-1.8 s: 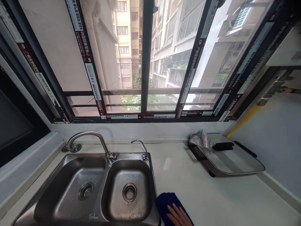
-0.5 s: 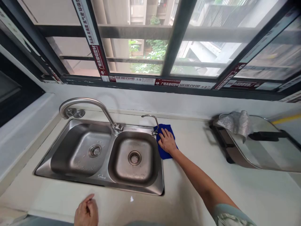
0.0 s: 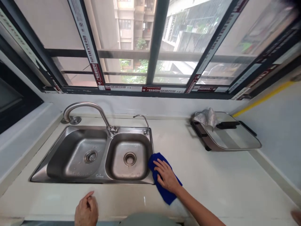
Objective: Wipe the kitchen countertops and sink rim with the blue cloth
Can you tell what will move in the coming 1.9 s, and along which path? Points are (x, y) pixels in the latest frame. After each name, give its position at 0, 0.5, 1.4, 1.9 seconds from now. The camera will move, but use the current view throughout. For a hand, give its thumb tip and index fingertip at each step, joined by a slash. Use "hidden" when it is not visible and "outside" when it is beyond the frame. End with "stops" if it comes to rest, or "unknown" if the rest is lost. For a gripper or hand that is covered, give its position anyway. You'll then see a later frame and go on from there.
blue cloth: (165, 177) (198, 199) (188, 172) hidden
left hand: (89, 197)/(92, 193) (90, 196)/(93, 192) (90, 164)/(92, 158) (69, 118)/(60, 109)
right hand: (160, 176)/(154, 171) (195, 204)/(188, 191) (182, 169)/(185, 159) unknown

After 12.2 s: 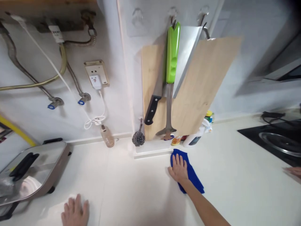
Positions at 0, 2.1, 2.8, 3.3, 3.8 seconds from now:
blue cloth: (185, 171) (146, 201) (189, 215) (220, 202) (204, 189)
left hand: (85, 202)/(79, 197) (106, 199)/(104, 188) outside/(197, 211) (228, 218)/(230, 197) (212, 198)/(211, 183)
right hand: (172, 167)/(174, 157) (149, 222)/(140, 204) outside/(195, 212) (228, 220)/(226, 202) (220, 215)/(219, 199)

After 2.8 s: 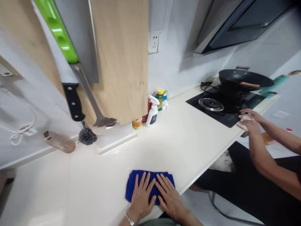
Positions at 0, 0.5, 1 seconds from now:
blue cloth: (150, 186) (172, 165) (161, 159)
left hand: (153, 197)/(155, 181) (176, 174)/(177, 158) (166, 165)/(165, 153)
right hand: (161, 196)/(154, 182) (177, 175)/(175, 162) (173, 174)/(171, 163)

